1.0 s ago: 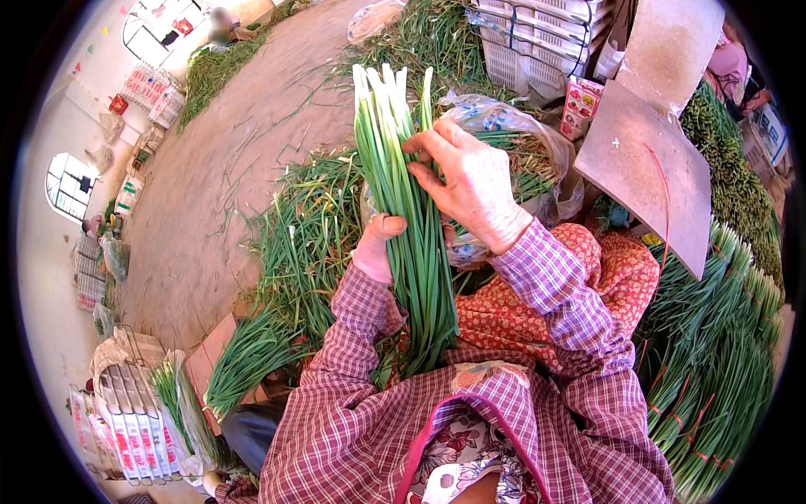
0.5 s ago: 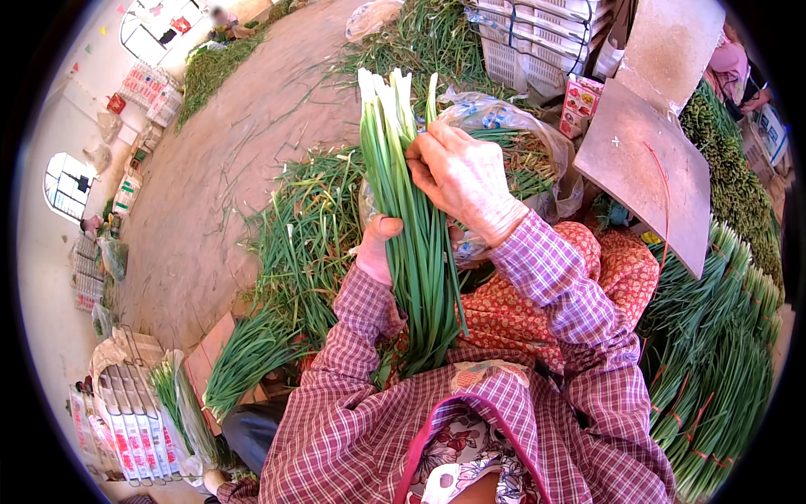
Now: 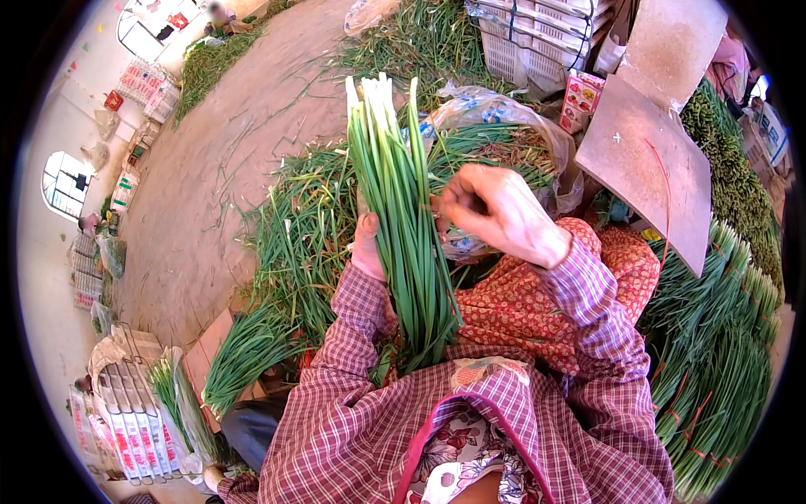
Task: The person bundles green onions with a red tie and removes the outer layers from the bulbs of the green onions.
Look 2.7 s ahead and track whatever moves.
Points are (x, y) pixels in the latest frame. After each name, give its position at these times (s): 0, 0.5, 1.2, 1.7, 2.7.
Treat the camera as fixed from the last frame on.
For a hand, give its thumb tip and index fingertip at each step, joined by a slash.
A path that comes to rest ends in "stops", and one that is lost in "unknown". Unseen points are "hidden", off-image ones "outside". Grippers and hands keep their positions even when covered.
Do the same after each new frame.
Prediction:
bunch of green onions: (401, 214) (396, 208) (405, 205) (410, 201) (459, 194)
left hand: (370, 221)/(426, 194) (376, 224)/(423, 190) (396, 227)/(438, 180) (407, 232)/(444, 199) (459, 244)/(477, 202)
right hand: (452, 210)/(461, 204) (467, 190)/(474, 183) (459, 181)/(454, 157) (450, 197)/(462, 188) (503, 87)/(506, 72)

